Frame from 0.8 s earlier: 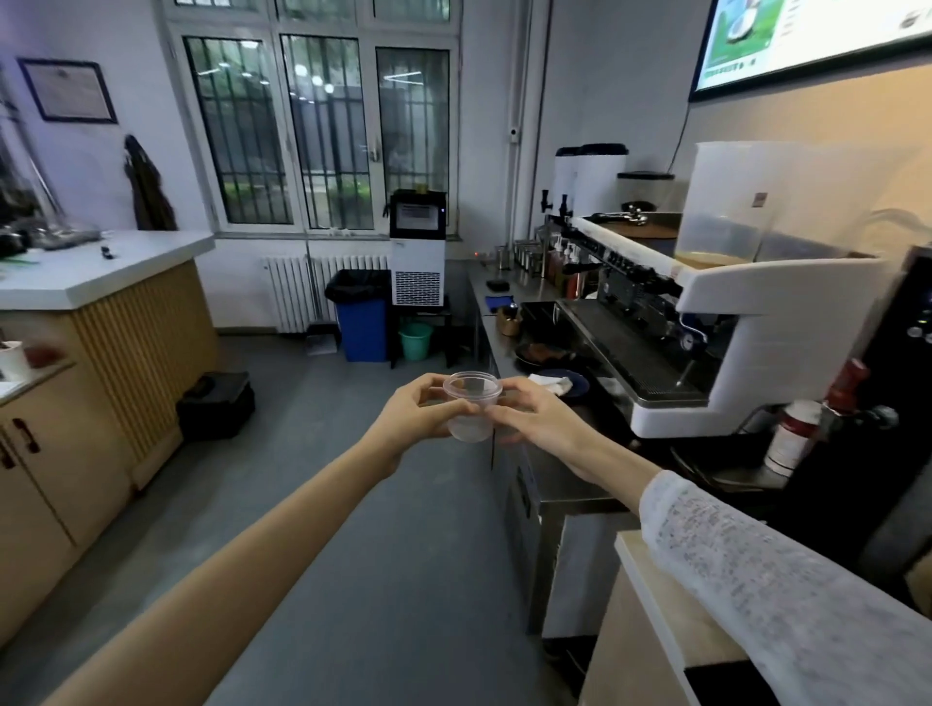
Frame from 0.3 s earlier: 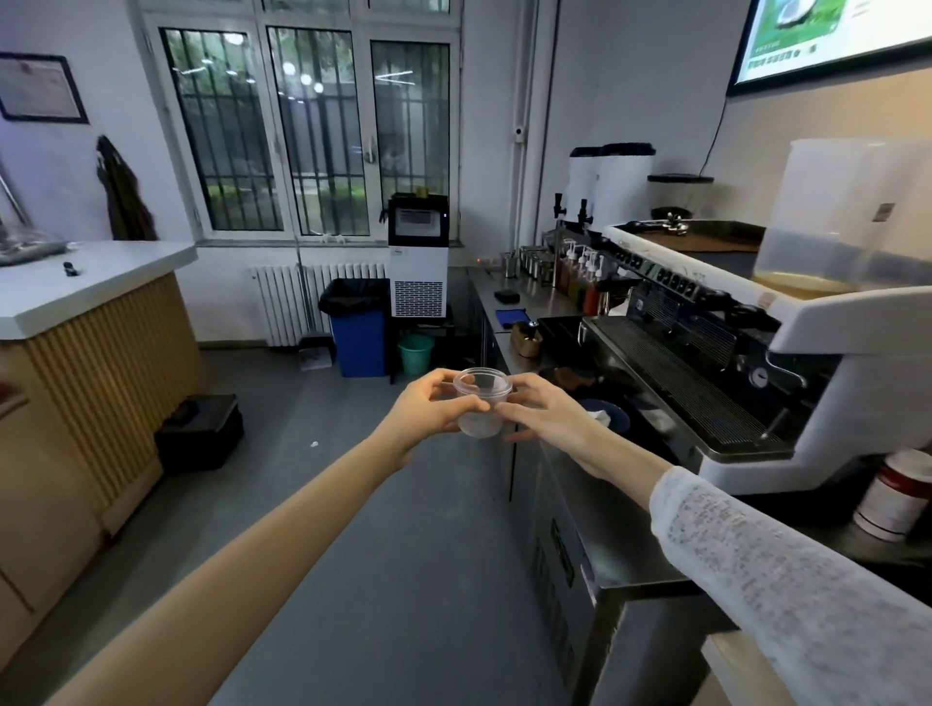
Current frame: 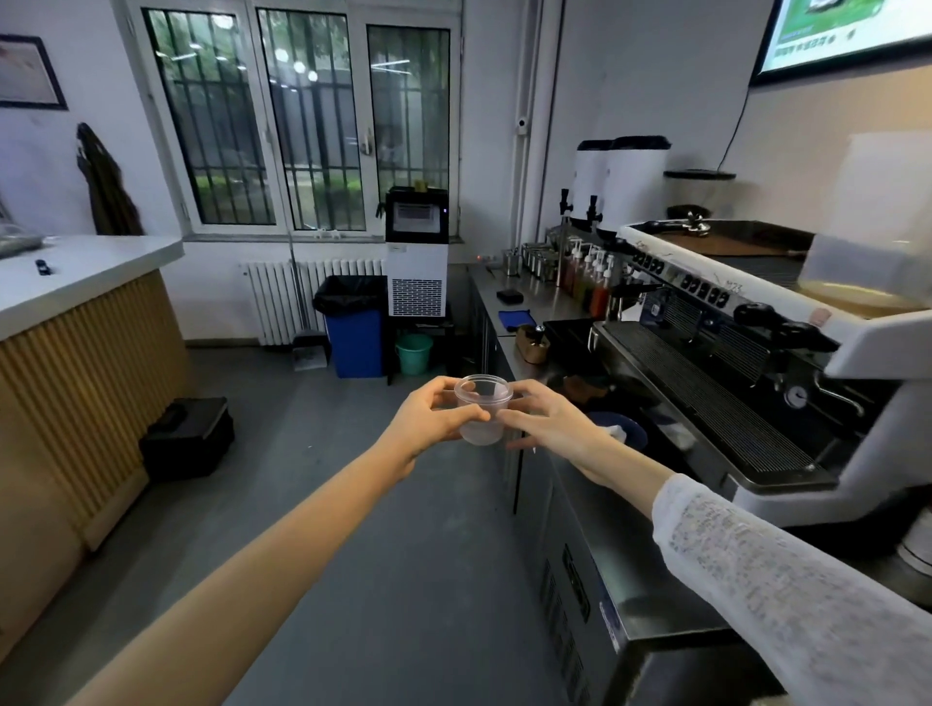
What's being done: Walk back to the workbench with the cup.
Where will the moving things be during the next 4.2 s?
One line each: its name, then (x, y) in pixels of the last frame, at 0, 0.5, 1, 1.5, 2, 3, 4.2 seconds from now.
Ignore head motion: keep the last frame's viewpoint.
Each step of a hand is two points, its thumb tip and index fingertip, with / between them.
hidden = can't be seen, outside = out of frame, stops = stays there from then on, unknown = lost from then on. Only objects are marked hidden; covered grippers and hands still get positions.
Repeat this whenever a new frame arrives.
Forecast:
small clear plastic cup: (484, 409) (450, 334) (442, 288) (421, 259) (416, 247) (450, 228) (520, 230)
left hand: (485, 415)/(475, 388) (452, 337)/(443, 320) (444, 291)/(438, 278) (423, 260)/(419, 248) (417, 249)/(415, 241) (452, 230)/(451, 224) (516, 234)/(521, 227)
right hand: (501, 412)/(496, 393) (461, 331)/(458, 319) (450, 285)/(447, 278) (427, 257)/(426, 250) (422, 246)/(421, 242) (454, 227)/(455, 225) (516, 230)/(527, 230)

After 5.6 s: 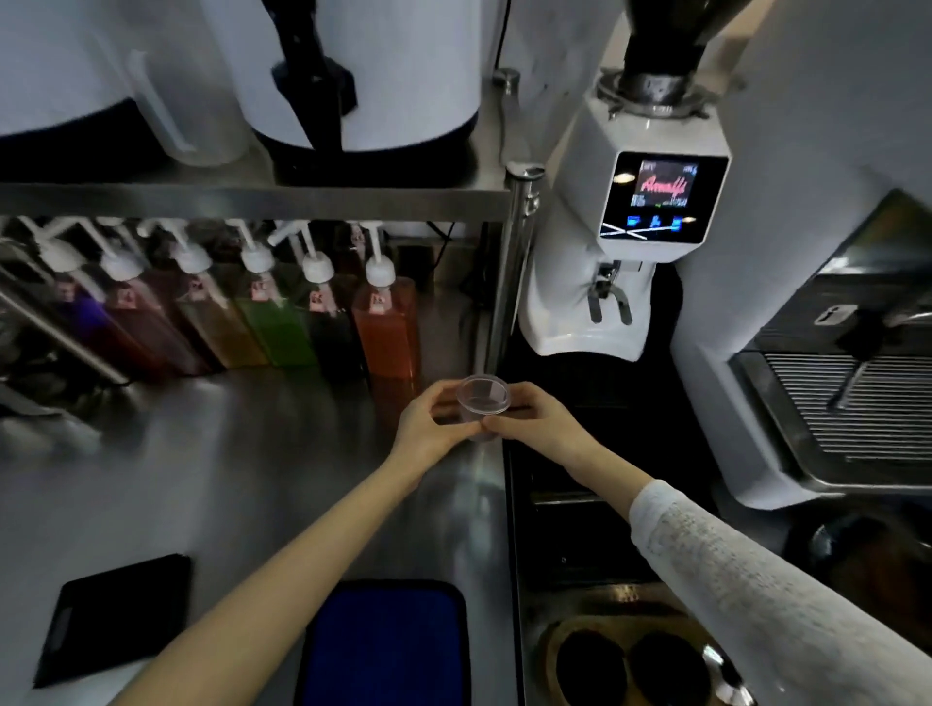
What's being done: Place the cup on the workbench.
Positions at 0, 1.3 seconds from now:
small clear plastic cup: (482, 405) (470, 424)
left hand: (485, 430)/(472, 390) (475, 455)/(456, 416)
right hand: (485, 425)/(497, 400) (469, 446)/(485, 416)

